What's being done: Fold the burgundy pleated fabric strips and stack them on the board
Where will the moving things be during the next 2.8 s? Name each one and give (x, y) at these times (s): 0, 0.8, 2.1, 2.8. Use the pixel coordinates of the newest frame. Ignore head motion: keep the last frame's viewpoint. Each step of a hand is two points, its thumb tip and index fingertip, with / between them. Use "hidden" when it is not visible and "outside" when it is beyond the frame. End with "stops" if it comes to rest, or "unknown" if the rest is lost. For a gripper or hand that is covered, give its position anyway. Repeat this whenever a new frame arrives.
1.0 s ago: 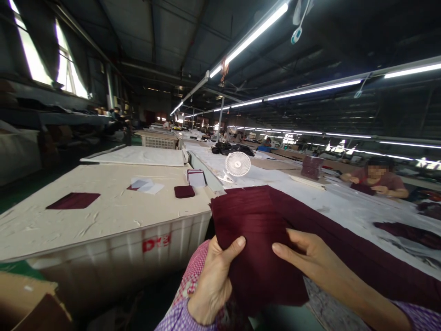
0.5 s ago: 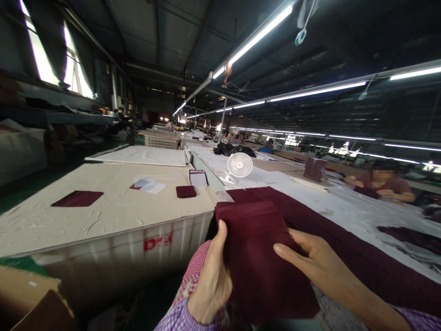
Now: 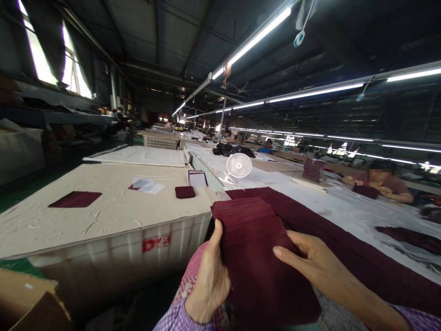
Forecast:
stack of burgundy fabric pieces: (262, 259) (267, 262) (266, 260) (251, 245)
left hand: (222, 220)/(245, 217) (259, 255)/(257, 238) (258, 253)/(258, 242) (247, 240)/(241, 228)

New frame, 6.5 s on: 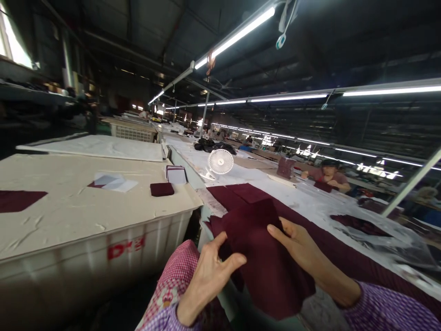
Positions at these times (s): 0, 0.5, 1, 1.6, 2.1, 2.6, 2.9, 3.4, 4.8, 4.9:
stack of burgundy fabric pieces: (232, 240) (239, 224) (235, 225) (232, 224) (234, 229) (239, 226) (227, 237) (200, 234) (196, 254) (195, 254)
thin stack of burgundy fabric pieces: (267, 256) (260, 256) (259, 251) (262, 252) (258, 258) (261, 249) (264, 251) (374, 235) (293, 262) (292, 262)
right hand: (266, 224)/(261, 226) (269, 234)/(271, 214) (284, 256)/(273, 263) (270, 251)/(270, 231) (264, 242)/(264, 242) (264, 233)/(261, 235) (267, 223)/(269, 227) (320, 208)/(328, 224) (282, 238)/(284, 240) (282, 237)/(284, 240)

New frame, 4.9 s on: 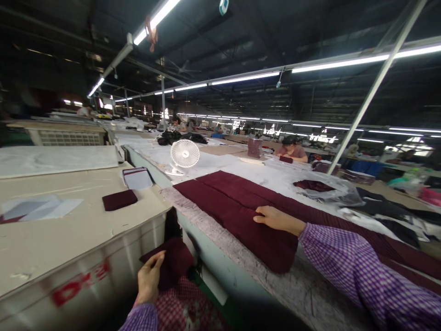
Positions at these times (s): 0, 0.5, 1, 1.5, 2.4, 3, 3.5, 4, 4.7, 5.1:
right hand: (252, 218)/(255, 219) (253, 217)/(255, 218) (253, 215)/(254, 215) (253, 218)/(254, 215) (244, 227)/(233, 226) (251, 226)/(242, 223) (246, 225)/(240, 217) (246, 225)/(244, 216) (260, 221)/(268, 222) (259, 223)/(274, 220)

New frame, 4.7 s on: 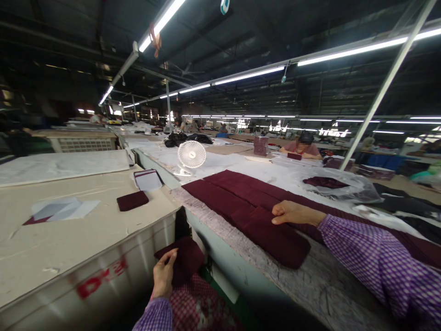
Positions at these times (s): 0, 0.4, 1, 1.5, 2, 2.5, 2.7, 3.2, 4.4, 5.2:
right hand: (269, 220)/(278, 220) (269, 221)/(284, 218) (268, 221)/(281, 220) (274, 224)/(259, 213) (268, 222)/(262, 216) (268, 223)/(263, 216) (271, 224)/(265, 217) (274, 223)/(282, 221) (275, 228)/(269, 216) (274, 229)/(271, 222)

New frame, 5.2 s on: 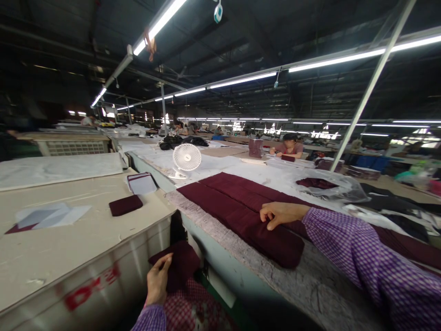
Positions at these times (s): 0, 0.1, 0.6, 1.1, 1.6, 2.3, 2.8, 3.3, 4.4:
right hand: (268, 230)/(265, 223) (268, 229)/(266, 223) (272, 226)/(273, 220) (271, 226)/(280, 219) (271, 224)/(259, 208) (251, 236)/(255, 237) (253, 235)/(254, 239) (253, 235)/(253, 242) (222, 214)/(218, 201)

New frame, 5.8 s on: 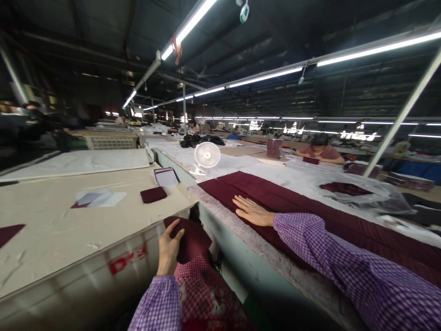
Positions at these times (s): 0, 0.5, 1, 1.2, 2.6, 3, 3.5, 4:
stack of burgundy fabric pieces: (189, 240) (218, 230) (232, 239) (233, 242) (234, 245) (235, 246) (236, 244) (232, 245)
left hand: (186, 227)/(180, 218) (208, 226)/(207, 210) (218, 226)/(218, 216) (218, 228)/(219, 219) (222, 234)/(221, 218) (205, 221)/(219, 211) (221, 235)/(218, 215) (219, 233)/(218, 217)
right hand: (236, 212)/(233, 200) (246, 196)/(227, 186) (244, 221)/(240, 202) (244, 225)/(240, 210) (244, 228)/(239, 211) (242, 226)/(232, 212) (243, 223)/(238, 220) (242, 227)/(237, 206)

